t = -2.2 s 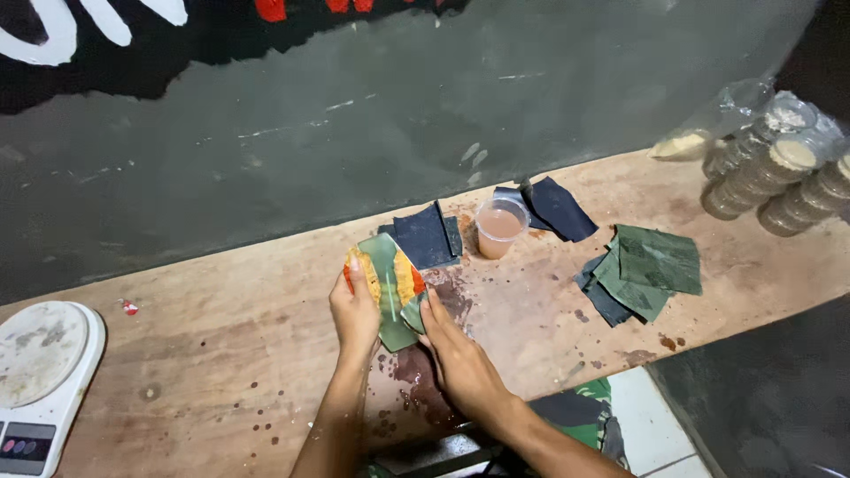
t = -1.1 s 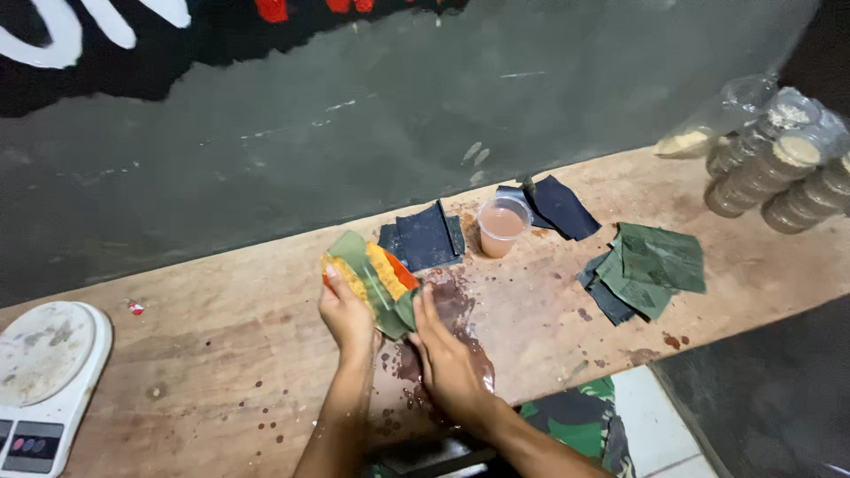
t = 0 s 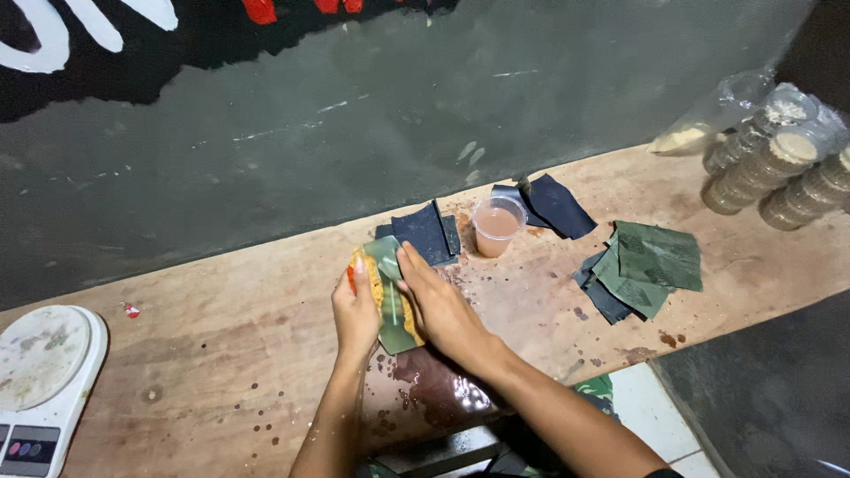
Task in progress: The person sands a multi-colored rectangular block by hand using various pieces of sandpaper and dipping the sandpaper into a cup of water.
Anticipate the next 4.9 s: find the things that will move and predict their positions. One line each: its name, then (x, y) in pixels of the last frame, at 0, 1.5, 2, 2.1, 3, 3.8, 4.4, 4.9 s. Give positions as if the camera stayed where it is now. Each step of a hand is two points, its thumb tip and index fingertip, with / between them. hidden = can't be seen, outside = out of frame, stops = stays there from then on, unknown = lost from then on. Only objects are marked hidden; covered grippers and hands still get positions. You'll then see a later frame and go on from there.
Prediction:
small folded green sandpaper: hidden (405, 274) (412, 297) (417, 310) (415, 307) (414, 295) (385, 251) (418, 321)
right hand: (398, 290)/(396, 254) (408, 301)/(405, 265) (418, 322)/(417, 289) (425, 340)/(425, 306) (453, 341)/(423, 295) (450, 333)/(420, 289) (398, 278)/(396, 245) (441, 350)/(426, 312)

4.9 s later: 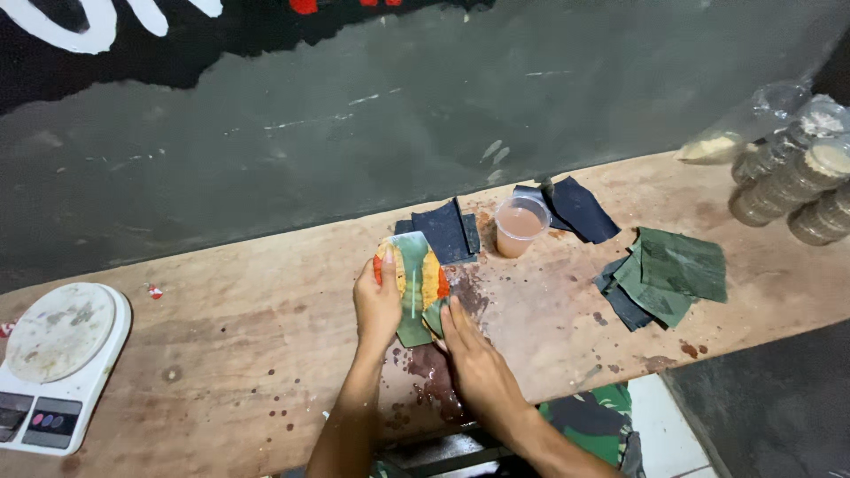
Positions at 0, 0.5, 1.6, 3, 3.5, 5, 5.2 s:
green, yellow and red block: (413, 285) (412, 288) (414, 290) (409, 285) (405, 282) (387, 273) (380, 275)
small folded green sandpaper: (434, 316) (408, 240) (425, 273) (414, 244) (427, 297) (420, 302) (412, 282)
left hand: (387, 252)/(393, 280) (389, 253)/(392, 280) (387, 257)/(396, 279) (382, 251)/(390, 276) (374, 253)/(388, 263) (349, 258)/(370, 263) (347, 257)/(363, 261)
right hand: (456, 347)/(443, 308) (419, 267)/(418, 235) (471, 315)/(434, 263) (421, 268)/(422, 235) (467, 338)/(435, 289) (445, 332)/(425, 295) (427, 311)/(419, 278)

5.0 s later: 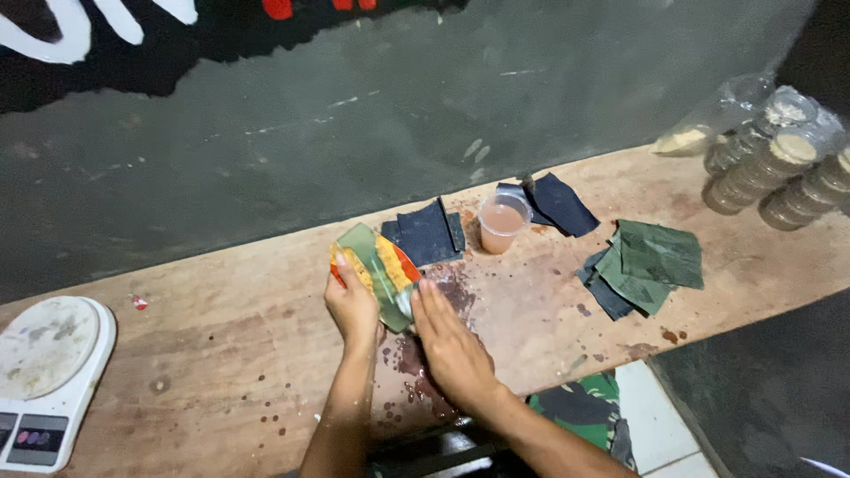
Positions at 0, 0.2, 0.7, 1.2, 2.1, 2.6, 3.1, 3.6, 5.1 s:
small folded green sandpaper: (408, 300) (399, 281) (400, 285) (405, 256) (413, 276) (410, 273) (401, 243) (409, 256) (405, 247)
left hand: (336, 260)/(357, 264) (334, 258)/(350, 262) (344, 260)/(360, 249) (386, 262)/(373, 247) (385, 259)/(374, 248) (381, 256)/(369, 247) (386, 258)/(374, 246) stops
right hand: (433, 329)/(412, 293) (415, 309)/(406, 276) (412, 314)/(406, 280) (416, 286)/(413, 252) (421, 306)/(419, 273) (416, 302)/(413, 269) (408, 272)/(407, 240) (411, 285)/(411, 253) (413, 277)/(410, 243)

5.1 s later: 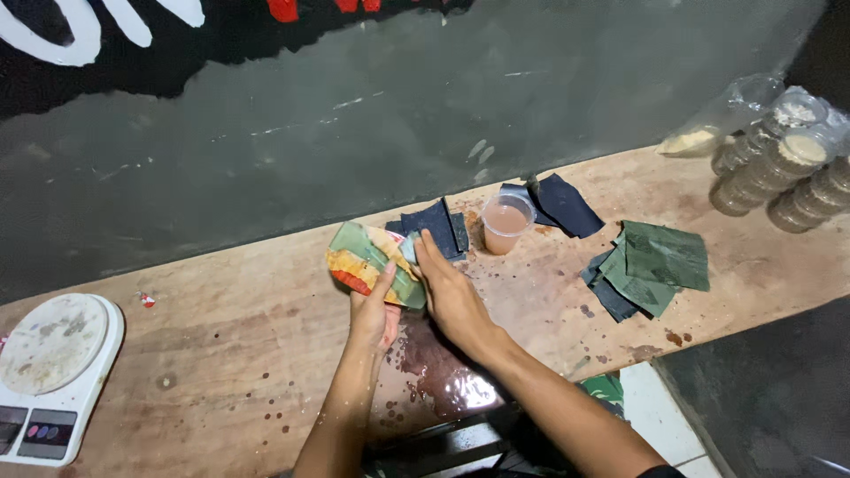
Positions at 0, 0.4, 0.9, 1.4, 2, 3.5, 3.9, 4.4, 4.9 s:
small folded green sandpaper: (410, 247) (424, 286) (411, 256) (415, 251) (424, 271) (420, 254) (425, 281) (418, 282) (419, 270)
right hand: (418, 277)/(416, 243) (431, 317)/(427, 283) (416, 285)/(414, 250) (418, 281)/(418, 248) (427, 299)/(425, 266) (426, 284)/(423, 253) (436, 313)/(426, 274) (443, 316)/(424, 274) (428, 300)/(421, 268)

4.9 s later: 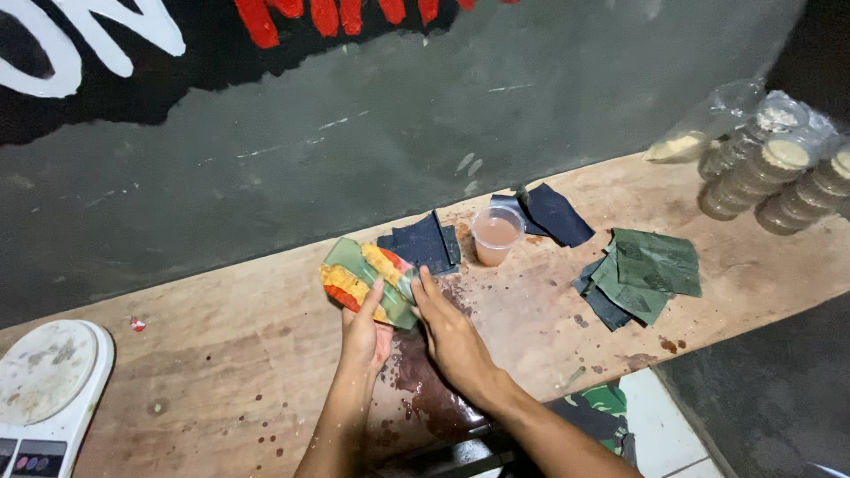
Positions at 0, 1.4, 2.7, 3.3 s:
small folded green sandpaper: (408, 285) (414, 298) (406, 265) (404, 270)
right hand: (418, 315)/(410, 283) (428, 331)/(415, 292) (415, 297)/(409, 265) (422, 305)/(410, 266)

